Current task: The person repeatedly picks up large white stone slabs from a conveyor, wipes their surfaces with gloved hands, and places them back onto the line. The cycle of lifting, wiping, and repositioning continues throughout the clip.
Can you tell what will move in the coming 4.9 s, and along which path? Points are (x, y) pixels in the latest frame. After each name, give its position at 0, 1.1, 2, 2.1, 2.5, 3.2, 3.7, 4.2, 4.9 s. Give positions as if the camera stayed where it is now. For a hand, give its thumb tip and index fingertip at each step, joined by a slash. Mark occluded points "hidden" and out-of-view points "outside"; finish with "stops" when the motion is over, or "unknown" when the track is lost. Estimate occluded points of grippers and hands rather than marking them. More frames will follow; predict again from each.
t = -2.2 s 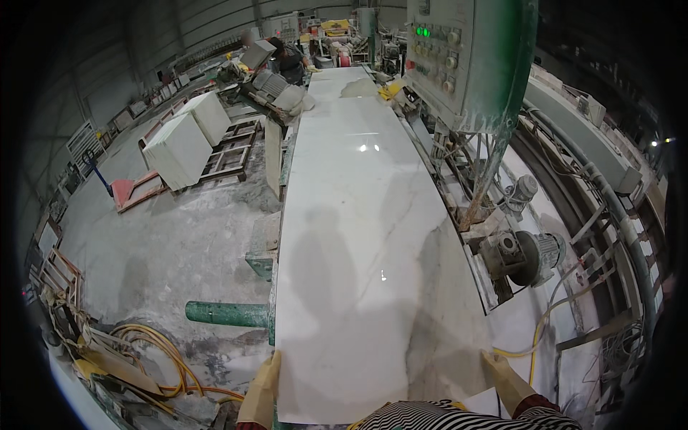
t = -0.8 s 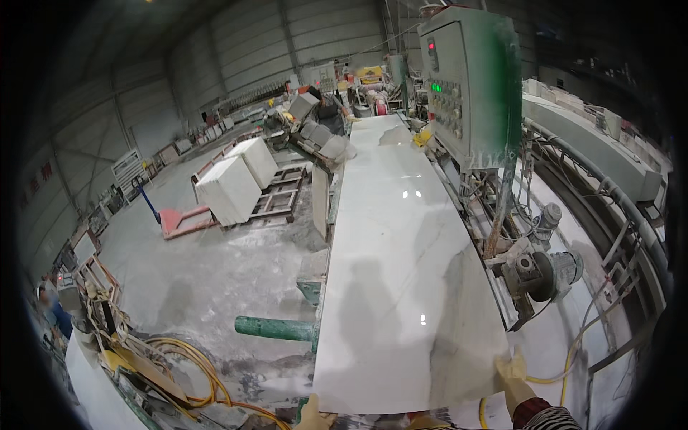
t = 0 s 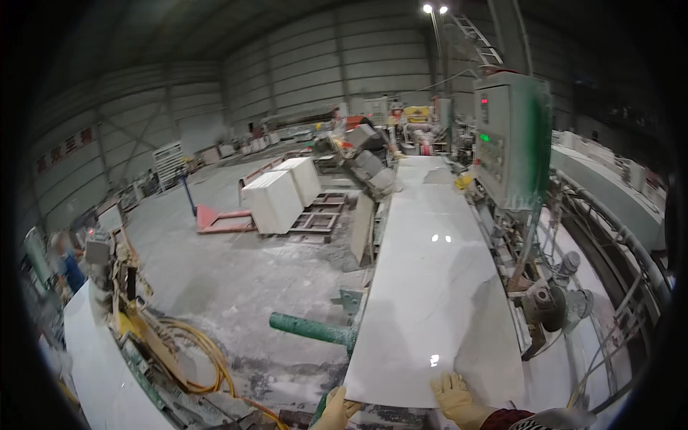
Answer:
white marble slab with grey patches: (432, 279) (427, 284) (429, 283) (431, 282) (427, 284) (426, 285) (424, 282) stops
white marble slab with thin veins: (102, 365) (119, 402) (113, 398) (117, 397) (115, 398) hidden hidden (116, 405) (117, 407)
left hand: (337, 388)/(338, 388) outside outside stops
right hand: (438, 396)/(430, 380) (443, 395)/(435, 378) (445, 392)/(436, 372) (445, 391)/(436, 372) (445, 390)/(437, 371) (449, 388)/(440, 368) (446, 387)/(438, 366) (430, 390)/(425, 368) (378, 384)/(369, 374)

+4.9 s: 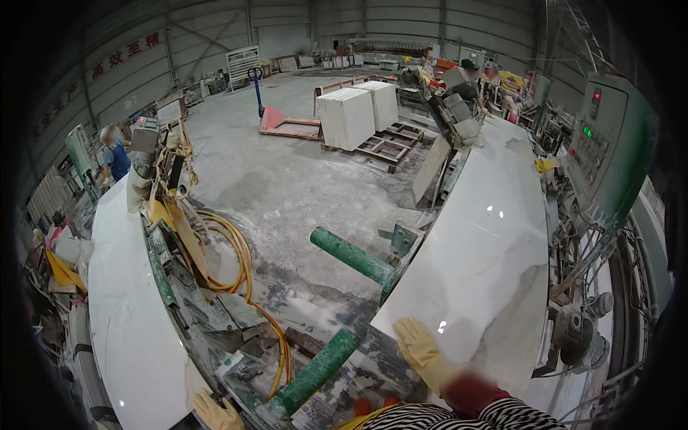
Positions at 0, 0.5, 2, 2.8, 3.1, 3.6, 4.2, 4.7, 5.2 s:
white marble slab with grey patches: (486, 247) (489, 251) (470, 257) (465, 264) (467, 260) (476, 255) (478, 259) (472, 265) (472, 265)
white marble slab with thin veins: (127, 296) (127, 292) (135, 307) (132, 326) (134, 320) (138, 317) (140, 329) (126, 358) (114, 354)
left hand: (224, 399)/(200, 390) (225, 400)/(201, 391) (222, 405)/(205, 398) (223, 409)/(206, 404) (223, 410)/(205, 404) (218, 412)/(203, 406) (226, 413)/(210, 409) (229, 424)/(215, 414) outside
right hand: (401, 340)/(397, 326) (424, 351)/(425, 335) (394, 322)/(393, 308) (411, 320)/(408, 309) (435, 335)/(432, 324) (481, 360)/(482, 347) (535, 362)/(538, 347) (290, 410)/(275, 396) (217, 412)/(205, 399)

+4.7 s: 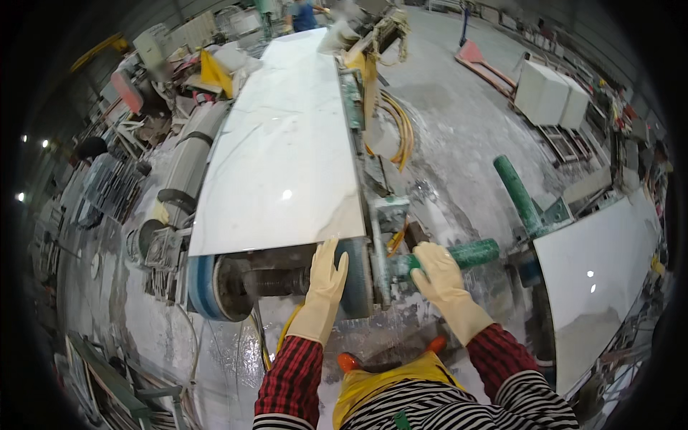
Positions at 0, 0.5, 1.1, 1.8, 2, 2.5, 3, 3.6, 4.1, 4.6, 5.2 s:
white marble slab with thin veins: (286, 140) (268, 133) (277, 141) (276, 139) (276, 138) (275, 137) (276, 139) stops
left hand: (343, 255)/(334, 238) (224, 303)/(217, 294) (203, 277)/(196, 265) (219, 234)/(215, 221) (218, 234)/(214, 222) (217, 234)/(213, 222) (217, 236)/(213, 225) (217, 238)/(212, 226) (216, 240)/(212, 228) stops
right hand: (421, 272)/(423, 249) (339, 238)/(339, 220) (334, 241)/(336, 224) (335, 244)/(336, 227) (335, 244)/(335, 229) (334, 245)/(334, 228) (335, 248)/(336, 231) (335, 250)/(335, 234) (334, 251)/(335, 236) (334, 254)/(335, 238) (335, 259)/(336, 241)

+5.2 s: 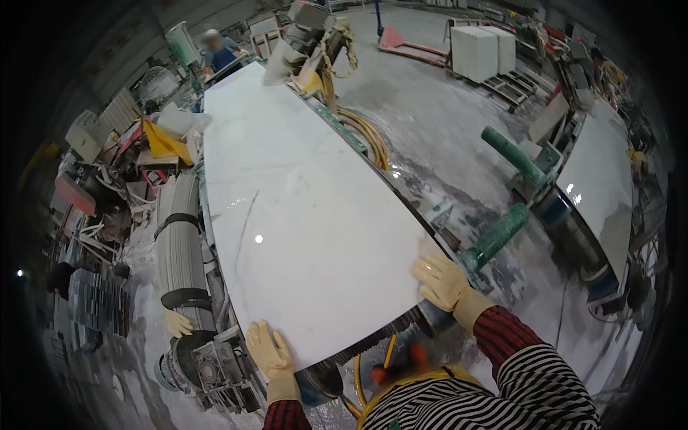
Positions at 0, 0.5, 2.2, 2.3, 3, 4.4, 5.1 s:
white marble slab with thin veins: (296, 199) (269, 187) (256, 188) (256, 188) (257, 189) (258, 191) (263, 192)
left hand: (275, 334)/(262, 324) (283, 332)/(269, 323) (289, 335)/(274, 324) (290, 335)/(275, 323) (283, 336)/(274, 324) (287, 341)/(276, 329) (291, 342)/(276, 329)
right hand: (424, 287)/(417, 271) (396, 254)/(389, 236) (407, 241)/(402, 224) (407, 241)/(402, 224) (411, 243)/(405, 227) (416, 245)/(410, 230) (427, 260)/(427, 242)

